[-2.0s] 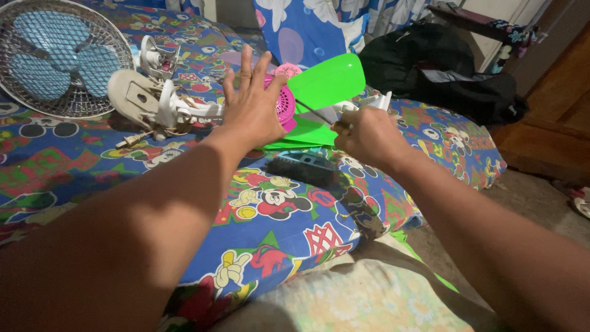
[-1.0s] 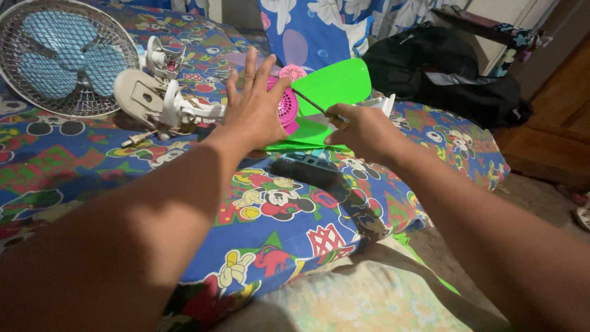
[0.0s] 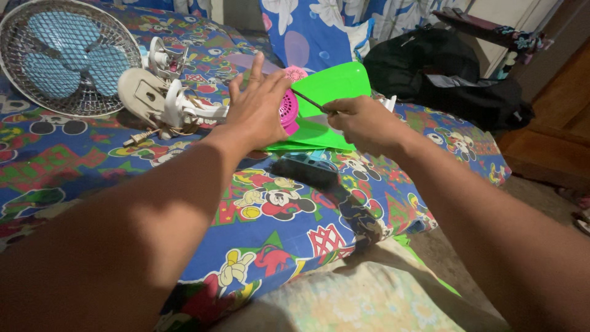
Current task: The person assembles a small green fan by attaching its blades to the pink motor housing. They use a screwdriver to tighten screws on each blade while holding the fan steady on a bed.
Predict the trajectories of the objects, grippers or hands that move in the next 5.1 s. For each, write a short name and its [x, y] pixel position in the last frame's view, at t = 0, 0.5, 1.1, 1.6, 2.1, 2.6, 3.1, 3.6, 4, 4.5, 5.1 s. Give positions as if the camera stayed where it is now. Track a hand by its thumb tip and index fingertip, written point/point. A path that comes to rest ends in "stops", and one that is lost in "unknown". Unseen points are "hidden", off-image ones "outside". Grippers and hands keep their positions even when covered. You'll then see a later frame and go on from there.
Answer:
screwdriver with orange and black handle: [332, 115] [328, 116] [328, 116] [327, 117] [326, 118] [331, 128] [329, 129] [345, 139] [338, 150] [327, 155] [324, 162]
left hand: [290, 135]/[288, 81] [289, 133]/[287, 84] [286, 132]/[288, 84] [291, 129]/[288, 83] [290, 131]/[288, 85] [284, 130]/[288, 69] [282, 130]/[289, 67] [287, 132]/[286, 71] [284, 132]/[286, 73] [286, 133]/[289, 80] [285, 134]/[290, 78]
right hand: [331, 118]/[323, 112] [329, 120]/[319, 118] [323, 118]/[318, 114] [325, 116]/[315, 115] [324, 119]/[314, 120] [328, 123]/[326, 127] [327, 128]/[325, 128] [353, 152]/[344, 146] [345, 166]/[337, 154] [334, 163]/[324, 154] [328, 168]/[321, 159]

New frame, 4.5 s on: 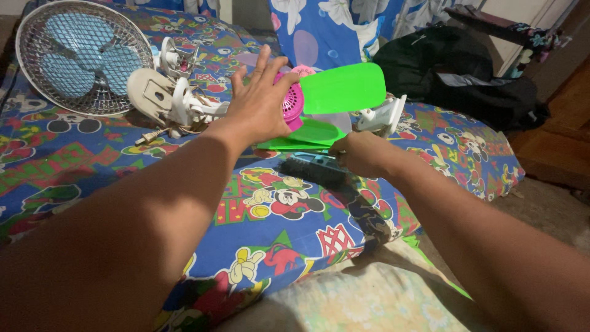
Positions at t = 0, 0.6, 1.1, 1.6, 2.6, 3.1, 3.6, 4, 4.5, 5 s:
screwdriver with orange and black handle: [335, 154] [331, 161] [311, 172] [310, 179] stops
left hand: [293, 132]/[297, 79] [292, 133]/[298, 77] [291, 137]/[298, 77] [290, 136]/[300, 80] [288, 135]/[300, 85] [281, 136]/[300, 85] [278, 139]/[301, 82] [288, 150]/[300, 79] [282, 141]/[299, 78] [282, 137]/[295, 77]
right hand: [342, 162]/[332, 153] [336, 167]/[328, 158] [310, 171]/[302, 164] [312, 166]/[303, 157] [329, 116]/[338, 66] [328, 149]/[327, 77] [331, 132]/[326, 80] [330, 128]/[324, 78] [327, 130]/[323, 78] [328, 128]/[318, 73]

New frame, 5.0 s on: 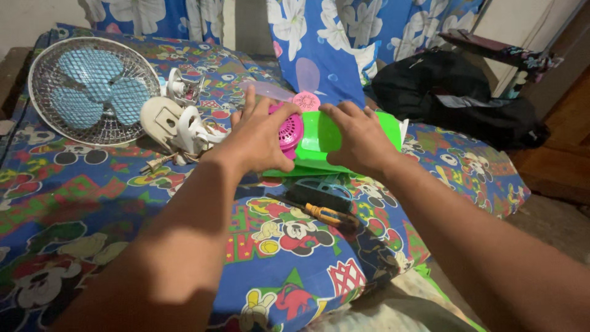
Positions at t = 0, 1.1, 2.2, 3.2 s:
left hand: [286, 170]/[299, 111] [289, 170]/[296, 109] [292, 188]/[300, 108] [284, 175]/[298, 115]

